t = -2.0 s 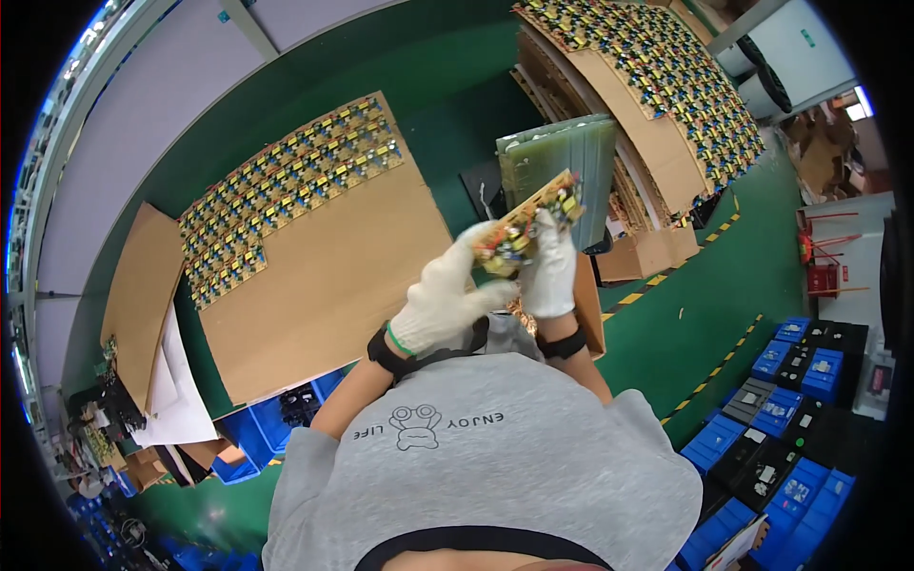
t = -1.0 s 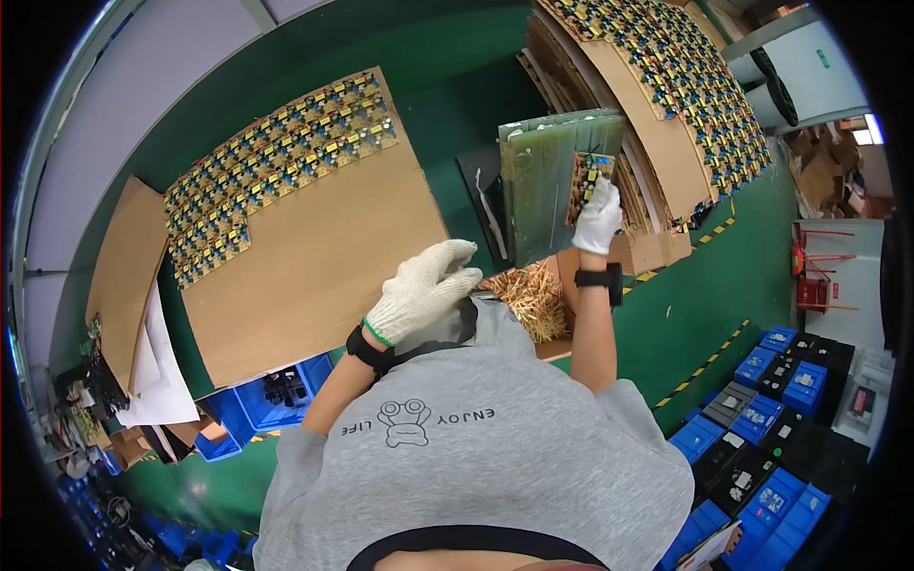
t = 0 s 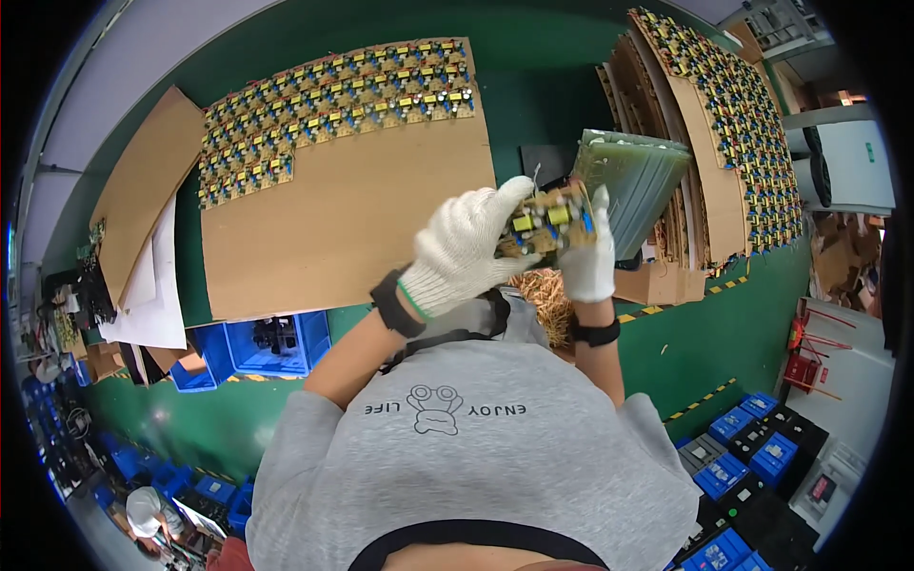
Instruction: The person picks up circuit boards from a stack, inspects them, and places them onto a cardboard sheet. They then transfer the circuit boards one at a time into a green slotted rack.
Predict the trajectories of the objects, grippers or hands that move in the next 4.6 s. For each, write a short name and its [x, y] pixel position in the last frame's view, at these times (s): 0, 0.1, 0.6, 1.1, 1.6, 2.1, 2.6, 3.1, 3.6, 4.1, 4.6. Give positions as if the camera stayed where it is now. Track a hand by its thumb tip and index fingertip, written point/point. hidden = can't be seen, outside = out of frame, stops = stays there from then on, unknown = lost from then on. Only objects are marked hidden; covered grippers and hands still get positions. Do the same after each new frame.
small yellow circuit board: [577, 213] [564, 235] [476, 220] [387, 223] [358, 184] [327, 164] [312, 165] stops
small yellow circuit board: [553, 223] [538, 235] [448, 224] [347, 234] [312, 238] [316, 237] [317, 218] [356, 198] [362, 176] [346, 157] [319, 161]
small yellow circuit board: [527, 228] [514, 235] [429, 229] [337, 243] [306, 250] [310, 248] [306, 231] [302, 213] [328, 225] [321, 224] [345, 209]
small yellow circuit board: [506, 237] hidden hidden hidden hidden hidden hidden hidden hidden hidden [326, 214]
left hand: [528, 249]/[524, 181] [493, 238]/[515, 191] [412, 234]/[427, 190] [344, 255]/[337, 211] [316, 260]/[301, 227] [321, 263]/[305, 225] [316, 236]/[293, 196] [322, 221]/[299, 192] [339, 242]/[323, 207] [339, 240]/[317, 203] [327, 234]/[277, 166]
right hand: [579, 203]/[558, 201] [593, 175]/[544, 204] [471, 183]/[468, 187] [377, 171]/[363, 204] [365, 189]/[377, 152] [323, 181]/[333, 147] [309, 186]/[328, 198] [349, 164]/[352, 178] [367, 198]/[364, 155] [348, 173]/[343, 138] [338, 167]/[337, 187]

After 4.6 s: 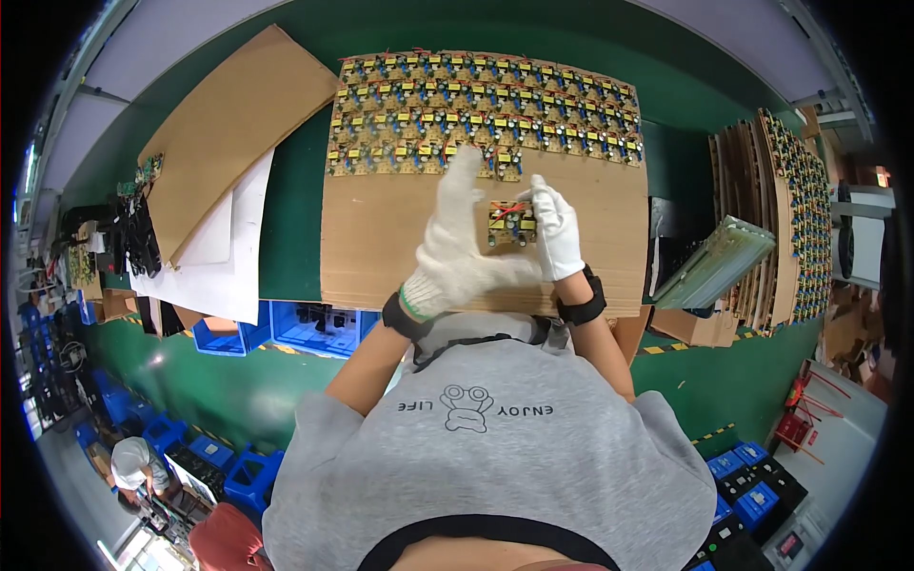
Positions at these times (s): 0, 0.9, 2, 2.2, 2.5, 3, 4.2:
small yellow circuit board: [524, 223] [522, 250] [534, 168] [533, 168] [528, 164] [535, 166] [535, 166]
small yellow circuit board: [501, 223] [506, 257] [481, 231] [481, 231] [483, 226] [565, 189] [562, 171]
left hand: [520, 248]/[476, 161] [516, 212]/[511, 238] [450, 180]/[482, 213] [449, 182]/[478, 213] [450, 179]/[485, 206] [502, 181]/[505, 193] [501, 190]/[502, 193]
right hand: [532, 181]/[513, 197] [524, 209]/[524, 212] [524, 187]/[542, 154] [519, 186]/[537, 154] [518, 189]/[543, 151] [542, 209]/[564, 166] [615, 212]/[652, 186]

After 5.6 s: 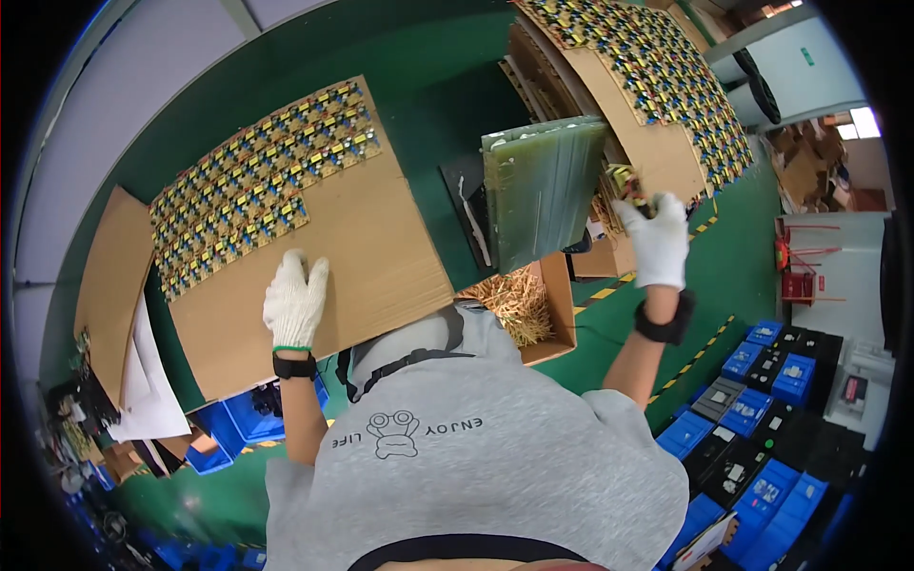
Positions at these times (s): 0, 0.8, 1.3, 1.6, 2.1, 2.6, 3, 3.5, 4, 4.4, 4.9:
small yellow circuit board: [623, 180] [583, 170] [585, 166] [584, 155] [583, 163] [415, 267] [433, 257] [413, 249] [396, 267] [384, 251] [372, 218]
small yellow circuit board: hidden [580, 189] [575, 182] [569, 173] [568, 180] [390, 263] [406, 261] [389, 259] [376, 279] [332, 281] [326, 280]
small yellow circuit board: hidden hidden [563, 201] [562, 190] [556, 197] [367, 259] [382, 263] [366, 267] [343, 283] [325, 295] [319, 291]
small yellow circuit board: hidden hidden [558, 216] [557, 209] [499, 223] [422, 243] [352, 264] [335, 271] hidden hidden hidden
left hand: [320, 263]/[299, 262] [320, 263]/[301, 266] [319, 261]/[300, 262] [323, 267]/[304, 261] [321, 270]/[301, 256] [389, 275]/[379, 233] [367, 275]/[360, 248] [361, 289]/[350, 264] [369, 292]/[357, 254] [348, 291]/[320, 254] [334, 297]/[314, 264]
right hand: [618, 206]/[646, 205] [560, 180]/[581, 187] [566, 177]/[581, 179] [569, 166]/[581, 172] [569, 172]/[577, 185] [410, 265]/[412, 228] [455, 190]/[423, 241] [405, 191]/[395, 223] [385, 211]/[373, 225] [355, 209]/[350, 236] [375, 232]/[373, 183]

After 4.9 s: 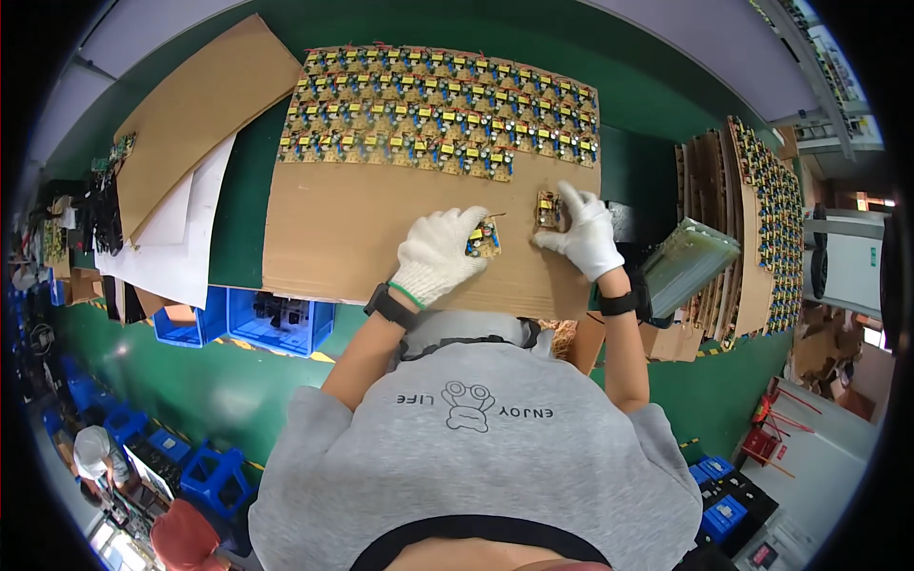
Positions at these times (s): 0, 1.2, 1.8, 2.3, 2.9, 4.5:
small yellow circuit board: [548, 210] [524, 169] stops
small yellow circuit board: [484, 238] [496, 231] [520, 234] [549, 221] [554, 180] [548, 172]
small yellow circuit board: [470, 244] hidden [500, 238] [505, 233] [503, 246] hidden
left hand: [483, 258]/[479, 217] [490, 249]/[485, 173] [498, 253]/[507, 210] [513, 250]/[506, 216] [500, 260]/[498, 228] [502, 248]/[520, 227]
right hand: [544, 223]/[567, 183] [505, 192]/[497, 211] [532, 196]/[516, 203] [561, 190]/[543, 197] [544, 196]/[561, 165] [533, 202]/[530, 209]

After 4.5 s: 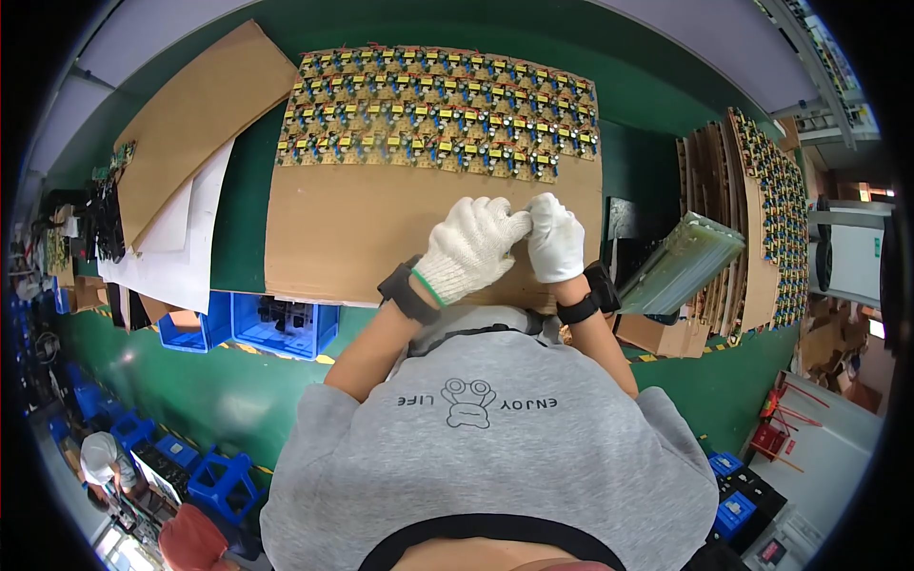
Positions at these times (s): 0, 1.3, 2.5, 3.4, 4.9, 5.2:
small yellow circuit board: hidden [485, 233] [593, 176] [585, 176] hidden hidden
small yellow circuit board: hidden hidden hidden [774, 228] [696, 264] [699, 263]
left hand: [503, 246]/[520, 224] [473, 269]/[460, 204] [459, 275]/[446, 203] [448, 270]/[435, 200] [513, 266]/[516, 204] [513, 266]/[517, 205]
right hand: [533, 199]/[530, 205] [552, 182]/[577, 157] [589, 191]/[601, 158] [758, 215]/[772, 226] [674, 260]/[681, 270] [680, 259]/[689, 271]

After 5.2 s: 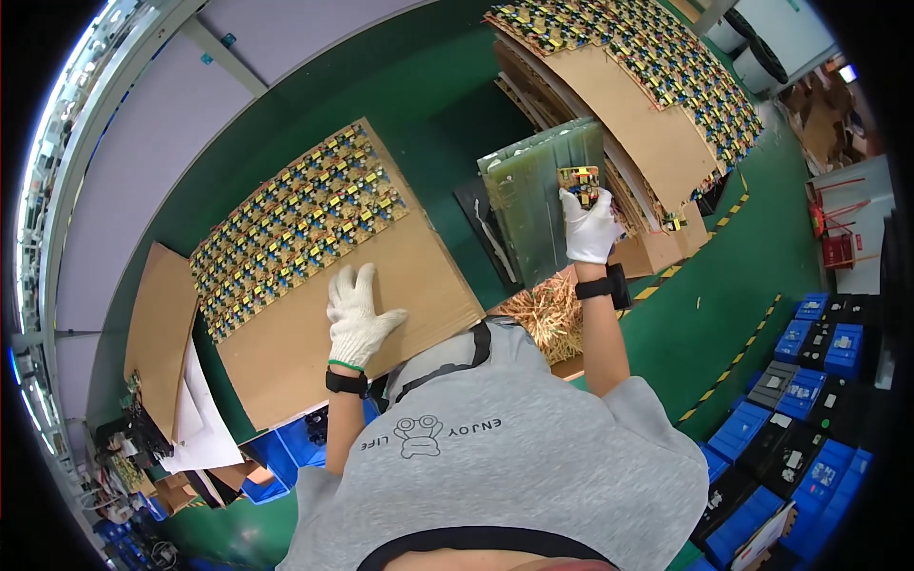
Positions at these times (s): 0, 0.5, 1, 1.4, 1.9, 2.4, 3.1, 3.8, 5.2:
small yellow circuit board: [578, 180] [580, 183] [461, 253] [351, 320] [274, 359] [260, 352] [239, 348] [231, 352] [231, 352]
small yellow circuit board: [584, 198] [575, 205] [452, 270] [344, 329] [273, 385] [268, 386] [266, 387] [254, 361] [255, 335]
joined pair of yellow circuit boards: hidden [562, 232] [438, 293] [332, 344] [274, 396] [265, 395] [266, 397] [245, 383] [262, 379]
left hand: [398, 317]/[367, 269] [398, 319]/[367, 274] [416, 305]/[422, 276] [335, 362]/[296, 332] [285, 390]/[255, 376] [277, 400]/[263, 384] [275, 403]/[260, 382] [258, 381]/[225, 362] [270, 383]/[249, 364]
right hand: [558, 191]/[584, 191] [561, 194]/[579, 198] [436, 348]/[434, 290] [353, 275]/[364, 290] [258, 335]/[269, 349] [265, 361]/[263, 322] [246, 357]/[241, 331] [238, 336]/[247, 358] [260, 349]/[250, 323]

